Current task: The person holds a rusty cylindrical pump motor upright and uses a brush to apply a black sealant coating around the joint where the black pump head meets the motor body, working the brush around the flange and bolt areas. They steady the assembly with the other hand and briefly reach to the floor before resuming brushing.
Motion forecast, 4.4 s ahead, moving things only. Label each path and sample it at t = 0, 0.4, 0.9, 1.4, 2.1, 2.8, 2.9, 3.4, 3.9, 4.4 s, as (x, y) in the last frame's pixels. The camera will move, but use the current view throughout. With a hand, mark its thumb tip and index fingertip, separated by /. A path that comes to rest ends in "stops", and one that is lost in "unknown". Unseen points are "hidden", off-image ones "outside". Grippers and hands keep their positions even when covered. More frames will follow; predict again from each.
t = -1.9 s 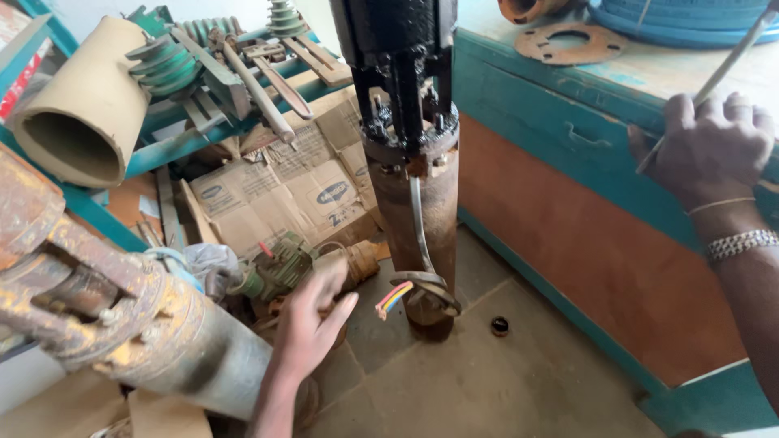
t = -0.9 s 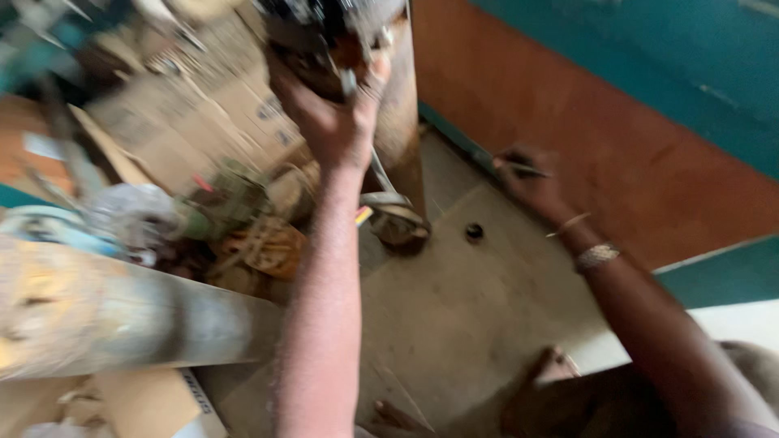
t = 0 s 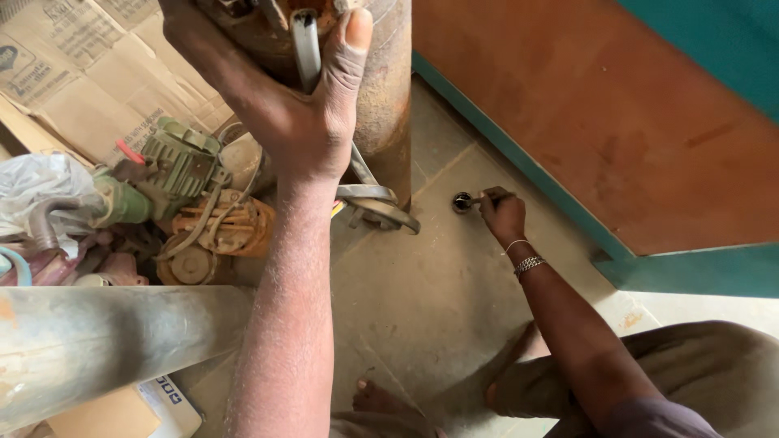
black and rusty pump assembly: (341, 55) (337, 54) (332, 45) (326, 37) outside outside outside outside outside outside
long-handled paintbrush: (484, 198) (505, 221) (502, 228) (502, 226) (498, 189) outside outside outside outside outside
left hand: (361, 33)/outside (355, 22)/outside (333, 42)/outside (323, 48)/outside (337, 47)/outside (369, 32)/outside (366, 31)/outside outside outside (297, 8)/outside
right hand: (476, 185)/(478, 188) (501, 203)/(499, 207) (494, 217)/(495, 210) (508, 209)/(499, 214) (518, 169)/(501, 179) outside outside outside outside outside

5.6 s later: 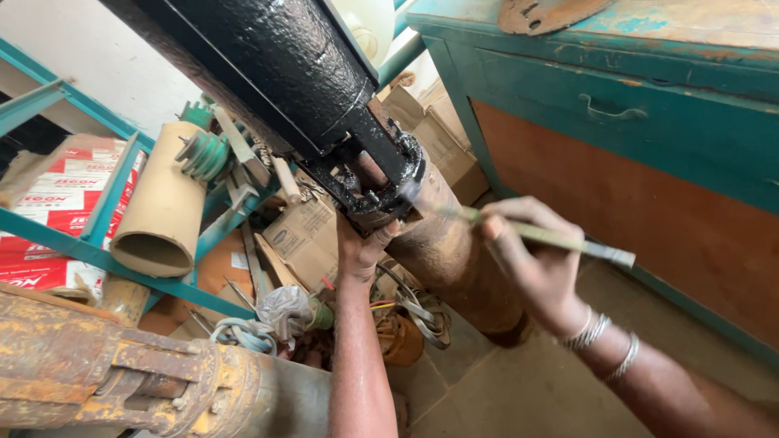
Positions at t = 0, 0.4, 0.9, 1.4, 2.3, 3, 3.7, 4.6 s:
black and rusty pump assembly: (389, 195) (402, 197) (400, 196) (398, 195) (394, 194) (399, 195) (405, 189) (440, 173)
long-handled paintbrush: (521, 229) (567, 193) (541, 192) (520, 181) (531, 232) (516, 259) (460, 294) (385, 321)
left hand: (396, 225)/(361, 176) (403, 233)/(368, 171) (400, 230)/(369, 172) (395, 230)/(368, 176) (393, 229)/(369, 178) (396, 227)/(368, 174) (409, 232)/(354, 209) (461, 316)/(437, 257)
right hand: (489, 220)/(487, 211) (534, 176)/(533, 174) (514, 177)/(510, 174) (500, 170)/(498, 165) (498, 209)/(495, 199) (486, 222)/(490, 225) (440, 262)/(447, 263) (367, 286)/(371, 284)

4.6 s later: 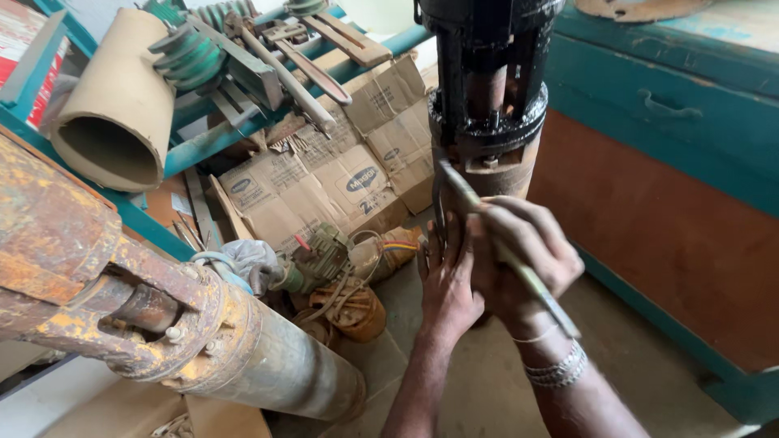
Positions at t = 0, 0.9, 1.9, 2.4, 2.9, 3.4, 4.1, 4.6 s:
black and rusty pump assembly: (487, 136) (487, 151) (484, 160) (482, 161) (484, 151) (484, 148) (492, 140) (518, 134)
long-handled paintbrush: (505, 247) (529, 237) (509, 252) (514, 250) (535, 238) (566, 227) (621, 196) (614, 218)
left hand: (472, 284)/(467, 219) (496, 284)/(471, 217) (489, 285)/(470, 220) (486, 286)/(468, 218) (487, 290)/(464, 220) (486, 290)/(464, 221) (482, 294)/(463, 227) (445, 275)/(450, 255)
right hand: (487, 207)/(492, 206) (503, 204)/(508, 205) (501, 223)/(511, 229) (510, 225)/(519, 225) (512, 218)/(524, 222) (548, 208)/(558, 224) (602, 174)/(609, 183) (584, 186)/(593, 194)

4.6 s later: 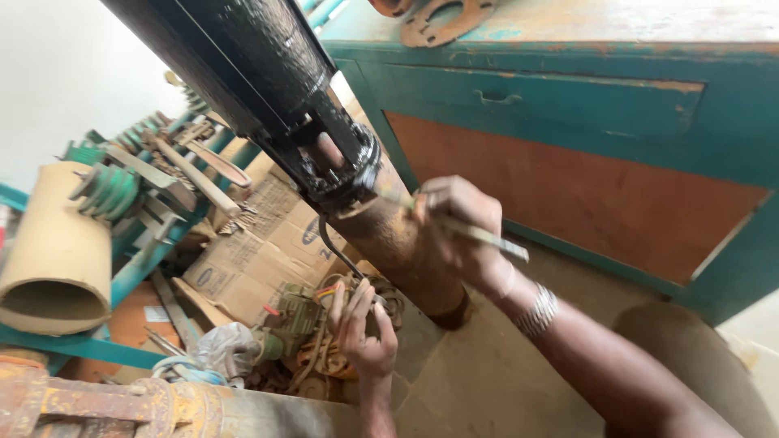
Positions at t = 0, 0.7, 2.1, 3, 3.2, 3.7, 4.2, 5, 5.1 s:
black and rusty pump assembly: (347, 185) (358, 172) (349, 170) (336, 176) (347, 183) (349, 192) (348, 200) (350, 194) (346, 187)
long-handled paintbrush: (448, 221) (459, 144) (536, 175) (527, 185) (522, 202) (517, 277) (536, 277) (551, 292) (531, 272)
left hand: (376, 303)/(369, 286) (392, 210)/(306, 210) (374, 170)/(290, 206) (354, 196)/(301, 180) (344, 201)/(293, 187) (343, 218)/(281, 203) (349, 215)/(278, 204) (345, 210)/(285, 195) (346, 208)/(284, 193)
right hand: (416, 205)/(425, 209) (429, 135)/(436, 137) (521, 163)/(523, 171) (508, 177)/(514, 176) (500, 205)/(510, 207) (507, 274)/(508, 270) (523, 271)/(529, 271) (553, 269)/(537, 278) (540, 247)/(527, 262)

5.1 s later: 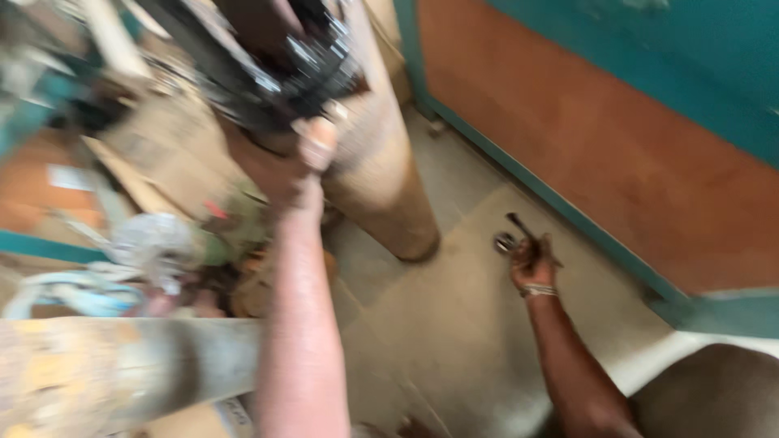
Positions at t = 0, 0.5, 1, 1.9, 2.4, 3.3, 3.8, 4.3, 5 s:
black and rusty pump assembly: (323, 109) (293, 101) (292, 89) (294, 85) (286, 80) (299, 85) (282, 92) (281, 99) (269, 100)
long-handled paintbrush: (533, 240) (489, 83) (497, 95) (523, 42) (503, 87) (549, 2) (415, 84) (423, 19) (436, 20)
left hand: (321, 129)/(225, 71) (313, 136)/(213, 64) (305, 142)/(217, 69) (307, 138)/(217, 68) (309, 139)/(213, 64) (316, 132)/(226, 60) (320, 131)/(232, 62) (318, 133)/(219, 62) (310, 139)/(220, 68)
right hand: (553, 214)/(533, 228) (491, 53)/(481, 62) (456, 58)/(449, 64) (488, 4)/(481, 9) (446, 40)/(445, 41) outside (327, 17)/(344, 1) outside (337, 23)/(343, 17)

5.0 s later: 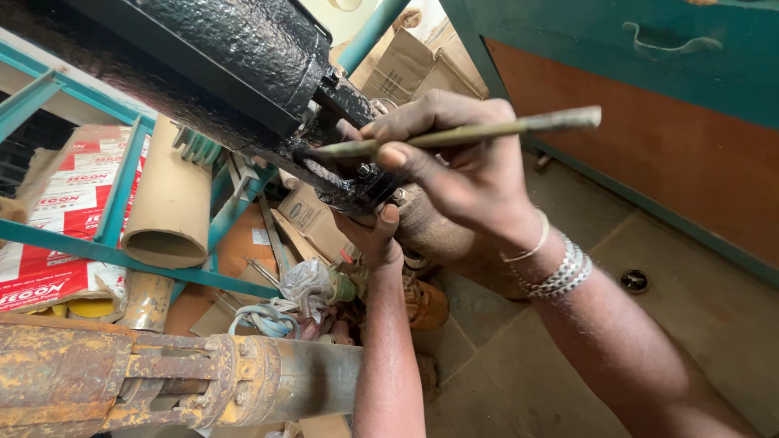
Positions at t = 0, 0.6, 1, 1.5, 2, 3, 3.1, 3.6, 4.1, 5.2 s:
black and rusty pump assembly: (365, 185) (367, 183) (368, 182) (370, 182) (370, 182) (375, 177) (378, 176) (379, 177) (372, 177) (370, 178)
long-handled paintbrush: (448, 136) (440, 137) (453, 123) (459, 106) (438, 115) (401, 223) (417, 235) (439, 193) (412, 209) (413, 211)
left hand: (390, 212)/(336, 166) (390, 209)/(337, 165) (391, 210)/(336, 164) (390, 210)/(337, 165) (392, 208)/(334, 163) (397, 201)/(343, 156) (395, 208)/(351, 159) (401, 199)/(346, 156) (396, 203)/(348, 160) (395, 204)/(345, 161)
right hand: (380, 156)/(386, 149) (367, 169)/(382, 164) (383, 140)/(391, 140) (399, 122)/(413, 134) (385, 127)/(395, 127) (363, 191)/(370, 192) (362, 186)/(375, 186) (383, 173)/(398, 161) (361, 189)/(371, 186) (385, 180)/(373, 189)

